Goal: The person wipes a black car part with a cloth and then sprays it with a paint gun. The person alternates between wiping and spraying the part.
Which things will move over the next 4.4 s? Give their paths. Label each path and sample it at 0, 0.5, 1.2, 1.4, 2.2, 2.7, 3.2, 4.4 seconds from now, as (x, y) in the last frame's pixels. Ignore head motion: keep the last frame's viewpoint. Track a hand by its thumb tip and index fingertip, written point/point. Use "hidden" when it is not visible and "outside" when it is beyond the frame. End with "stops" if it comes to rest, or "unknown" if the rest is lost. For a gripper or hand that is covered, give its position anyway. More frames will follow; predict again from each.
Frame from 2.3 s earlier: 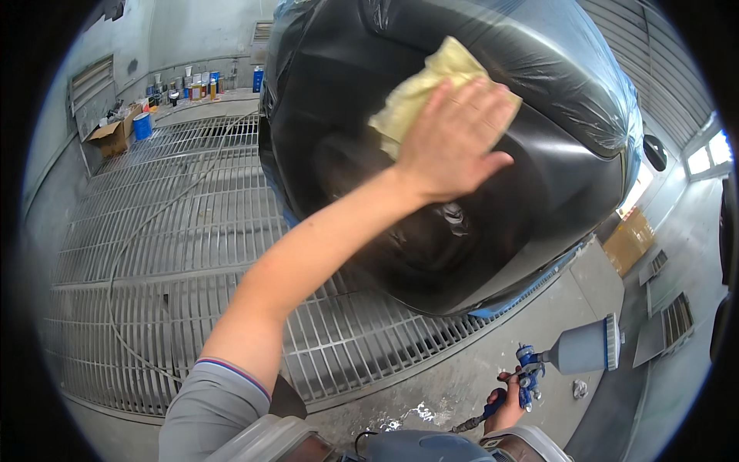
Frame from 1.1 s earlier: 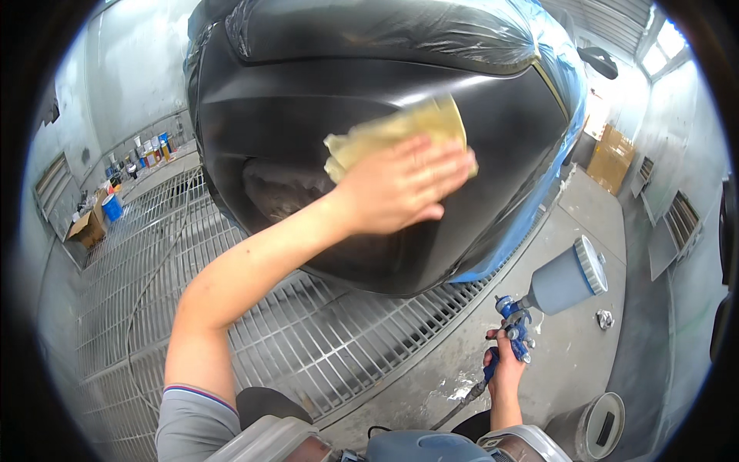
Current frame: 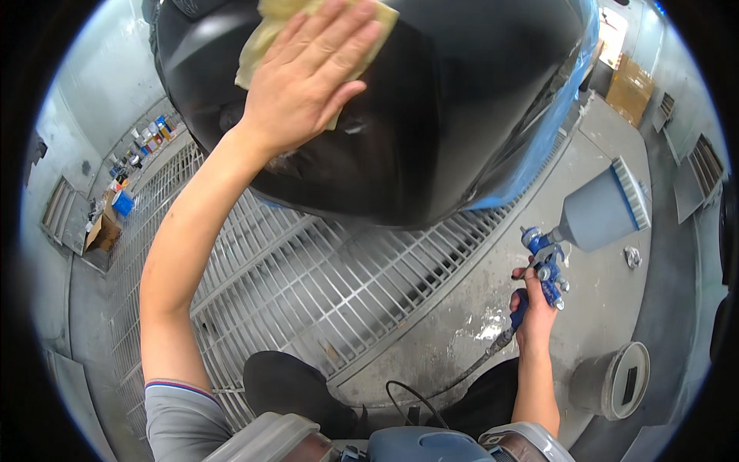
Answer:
yellow wiping cloth: (294, 40) (313, 63) (314, 60) (374, 177) (383, 194) (406, 108) (384, 187) (296, 197)
blue paint spray gun with grey cup: (554, 243) (556, 248) (550, 249) (550, 247) (549, 245) (545, 242) (546, 247) (540, 249)
grey air hose: (445, 388) (440, 393) (441, 389) (440, 391) (436, 393) (437, 391) (434, 385) (420, 387)
left hand: (359, 79)/(380, 25) (407, 104)/(444, 71) (410, 126)/(436, 77) (388, 226)/(422, 199) (401, 223)/(434, 206) (434, 71)/(443, 10) (417, 205)/(432, 191) (326, 200)/(302, 177)
right hand: (531, 271)/(532, 263) (533, 277)/(532, 266) (528, 276)/(526, 266) (528, 276)/(526, 266) (529, 275)/(530, 264) (525, 274)/(524, 263) (525, 280)/(529, 270) (518, 284)/(524, 280)

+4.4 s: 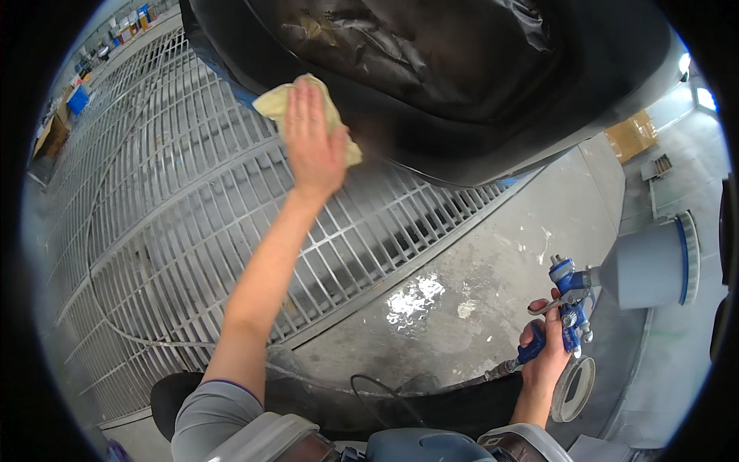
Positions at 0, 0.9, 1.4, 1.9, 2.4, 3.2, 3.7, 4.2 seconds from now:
yellow wiping cloth: (303, 113) (368, 125) (327, 129) (385, 158) (393, 121) (350, 138) (368, 142) (351, 163)
blue paint spray gun with grey cup: (581, 284) (572, 316) (569, 308) stops
grey air hose: (421, 390) (401, 386) (407, 388) (420, 391) (426, 392) (454, 397) (446, 401) (447, 400)
left hand: (345, 128)/(323, 87) (401, 153)/(412, 133) (361, 139)/(370, 113) (382, 131)/(378, 113) (424, 110)/(400, 93) (325, 90)/(338, 87) (277, 98)/(341, 70) (271, 115)/(338, 87)
right hand: (550, 310)/(553, 306) (531, 340)/(541, 310) (528, 334)/(535, 308) (535, 336)/(542, 308) (535, 335)/(541, 316) stops

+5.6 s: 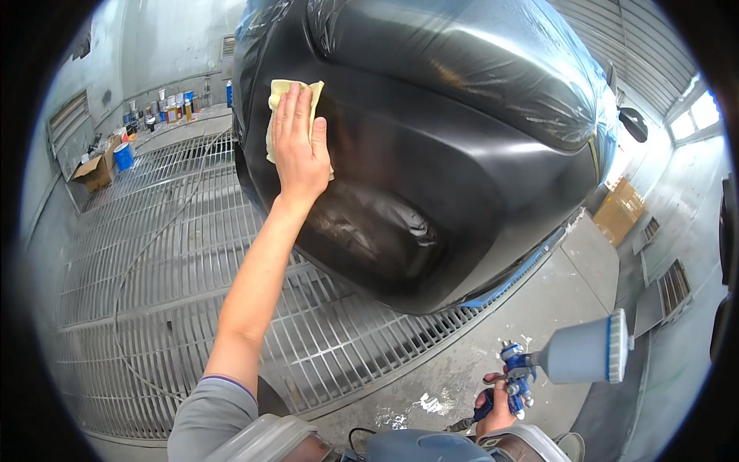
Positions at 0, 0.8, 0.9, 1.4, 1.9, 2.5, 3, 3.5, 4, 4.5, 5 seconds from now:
yellow wiping cloth: (294, 115) (323, 425) (316, 415) (302, 407) (298, 409) (316, 461) (318, 435) (316, 428) (354, 445) (395, 424) (363, 447)
blue paint spray gun with grey cup: (528, 364) (559, 268) (521, 213) (315, 119) (423, 255) (380, 307) (421, 360) (471, 361) (496, 364) (486, 350) (507, 337)
grey air hose: (450, 429) (377, 428) (377, 416) (349, 372) (348, 402) (287, 376) (307, 406) (347, 425) (402, 433) (438, 417) (396, 442)
left hand: (329, 120)/(316, 89) (344, 406)/(348, 421) (337, 396)/(343, 411) (306, 383)/(321, 397) (308, 389)/(322, 400) outside outside outside (366, 440)/(362, 438) (404, 431)/(388, 421) (374, 438)/(366, 431)
right hand: (502, 381)/(507, 369) (506, 305)/(518, 290) (470, 262)/(484, 248) (295, 166)/(301, 171) (384, 283)/(397, 275) (359, 333)/(363, 329) (392, 376)/(402, 368) (437, 380)/(449, 368) (473, 382)/(476, 372) (468, 366)/(466, 358) (493, 354)/(488, 344)

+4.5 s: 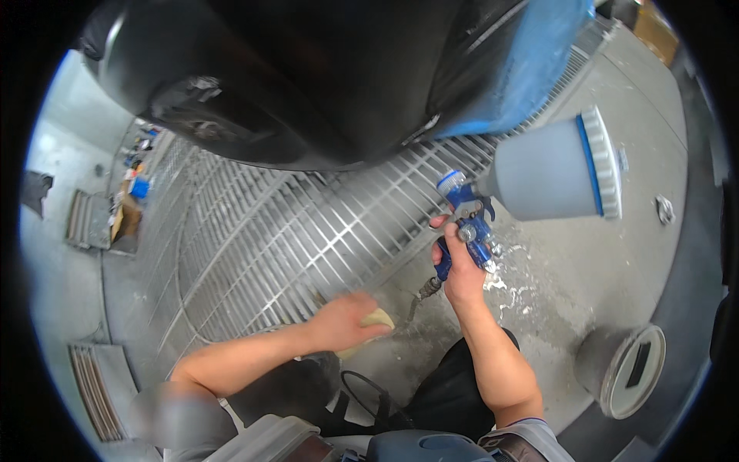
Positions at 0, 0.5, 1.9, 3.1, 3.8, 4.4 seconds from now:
yellow wiping cloth: (375, 322) (336, 356) hidden (324, 415) (355, 427) hidden
blue paint spray gun with grey cup: (476, 194) (487, 165) hidden hidden hidden hidden
grey air hose: (410, 314) (266, 366) (397, 357) (405, 355) (467, 372) (456, 411)
left hand: (385, 331)/(371, 317) (350, 344)/(339, 335) (327, 363)/(327, 352) (360, 386)/(356, 382) (403, 394)/(400, 379) (397, 425)/(400, 409)
right hand: (446, 225)/(448, 211) (459, 201)/(456, 184) unknown

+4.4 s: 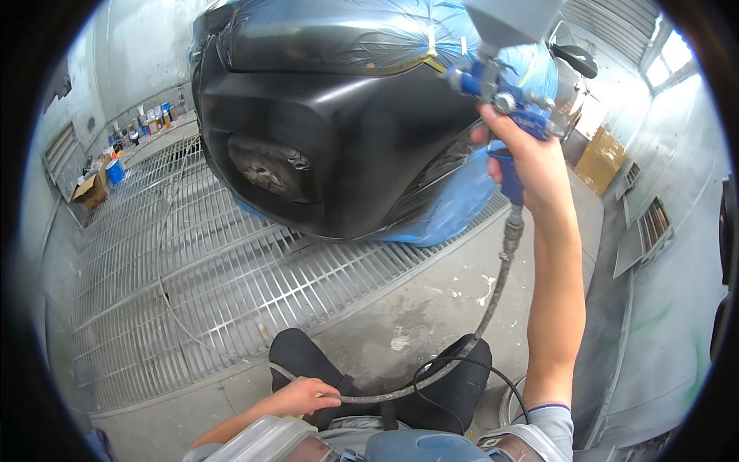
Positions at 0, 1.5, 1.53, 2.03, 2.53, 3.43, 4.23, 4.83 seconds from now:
yellow wiping cloth: hidden (302, 417) (302, 417) (310, 407) (310, 406) (331, 383) (323, 393) (315, 401)
blue paint spray gun with grey cup: (491, 79) (457, 139) (464, 142) (548, 187) (444, 222) (406, 241) (393, 273) (435, 270)
grey air hose: (381, 397) (386, 396) (387, 395) (394, 379) (386, 388) (395, 374) (385, 382) (376, 378)
left hand: (339, 404)/(339, 397) (341, 399)/(342, 392) (341, 397)/(342, 391) (347, 382)/(343, 377) (345, 385)/(343, 379) (365, 372)/(360, 367) (359, 382)/(352, 377) (347, 380)/(340, 375)
right hand: (488, 108)/(484, 111) (455, 181)/(451, 178) (457, 183)/(453, 181) (534, 205)/(531, 213) (438, 253)/(435, 256) (404, 266)/(403, 265) (388, 290)/(390, 287) (424, 286)/(423, 284)

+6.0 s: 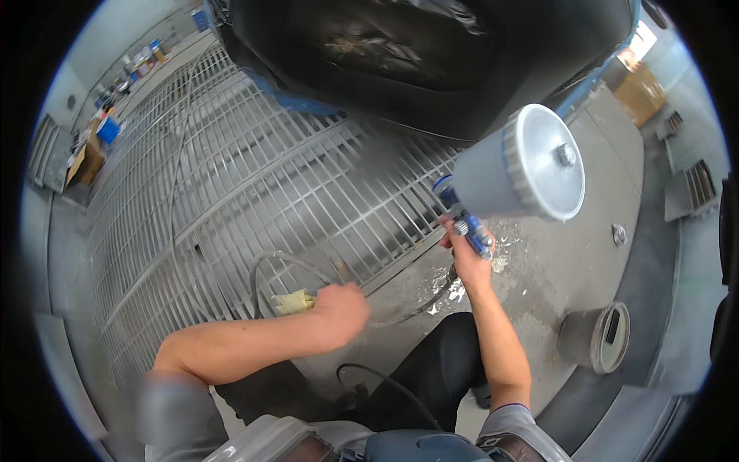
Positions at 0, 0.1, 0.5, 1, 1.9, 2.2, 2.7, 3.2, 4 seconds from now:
yellow wiping cloth: (293, 303) (277, 292) (240, 287) (215, 285) (226, 281) (209, 266) (229, 271) (223, 252) (222, 255)
blue paint spray gun with grey cup: (464, 201) (463, 202) (438, 235) (357, 188) (538, 237) (435, 208) (525, 242) (310, 149) (274, 105)
grey air hose: (398, 319) (374, 321) (310, 333) (273, 303) (322, 311) (303, 332) (315, 324) (261, 308) (252, 303)
left hand: (341, 321)/(345, 313) (320, 315)/(325, 307) (276, 304)/(285, 303) (245, 296)/(252, 299) (282, 289)/(285, 282) (272, 293)/(268, 281) (277, 302)/(272, 289) (238, 274)/(248, 272) (234, 275)/(243, 277)
right hand: (448, 222)/(445, 221) (438, 220)/(434, 221) (406, 250)/(403, 254) (331, 206)/(342, 204) (505, 244)/(497, 244) (404, 223)/(402, 230) (481, 250)/(474, 253) (288, 171)/(292, 181) (257, 140)/(266, 147)

